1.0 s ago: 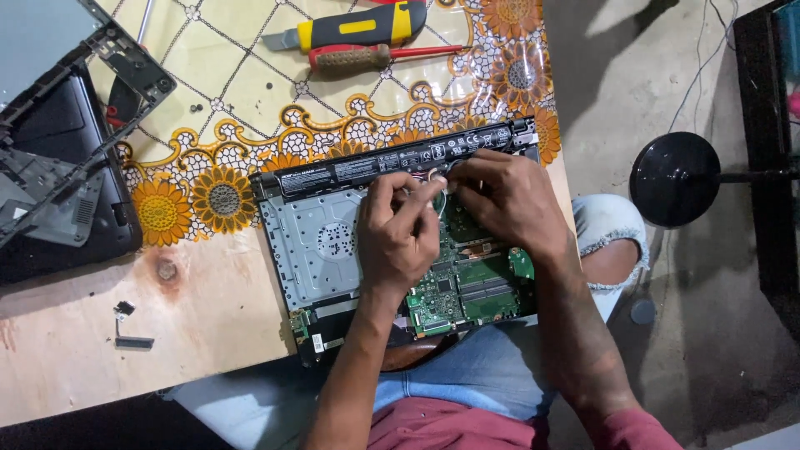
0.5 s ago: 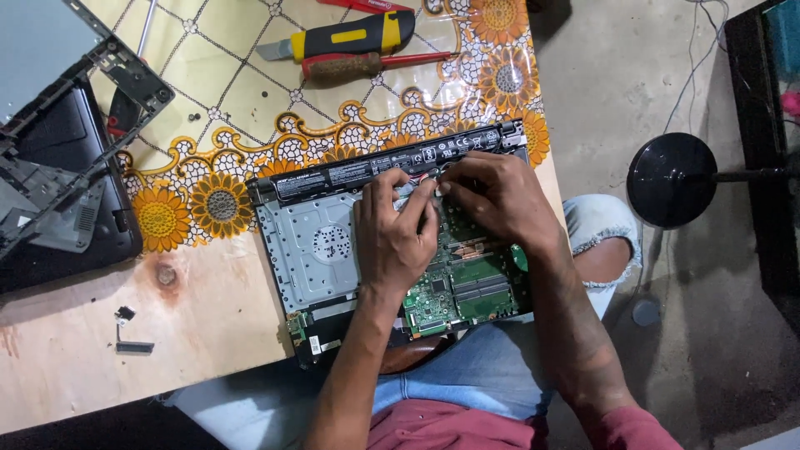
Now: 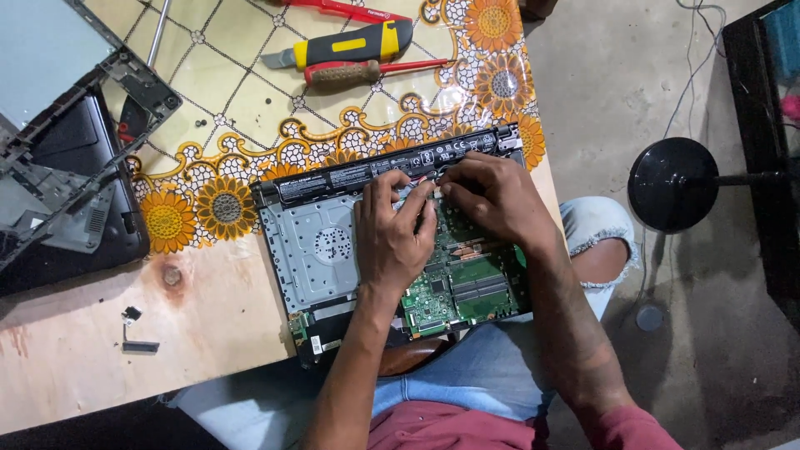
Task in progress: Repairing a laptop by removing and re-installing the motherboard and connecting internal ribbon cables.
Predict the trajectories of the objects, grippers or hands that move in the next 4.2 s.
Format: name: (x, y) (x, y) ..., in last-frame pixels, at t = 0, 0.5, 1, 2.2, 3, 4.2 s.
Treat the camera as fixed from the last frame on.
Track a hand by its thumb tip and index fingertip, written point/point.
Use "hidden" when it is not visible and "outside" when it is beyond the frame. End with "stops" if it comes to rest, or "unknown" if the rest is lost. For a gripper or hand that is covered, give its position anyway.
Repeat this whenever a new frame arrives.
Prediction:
right hand: (449, 189)/(444, 189) (451, 197)/(443, 194) (446, 203)/(445, 195) (442, 208)/(450, 200) (438, 210)/(452, 203) (440, 204)/(437, 192)

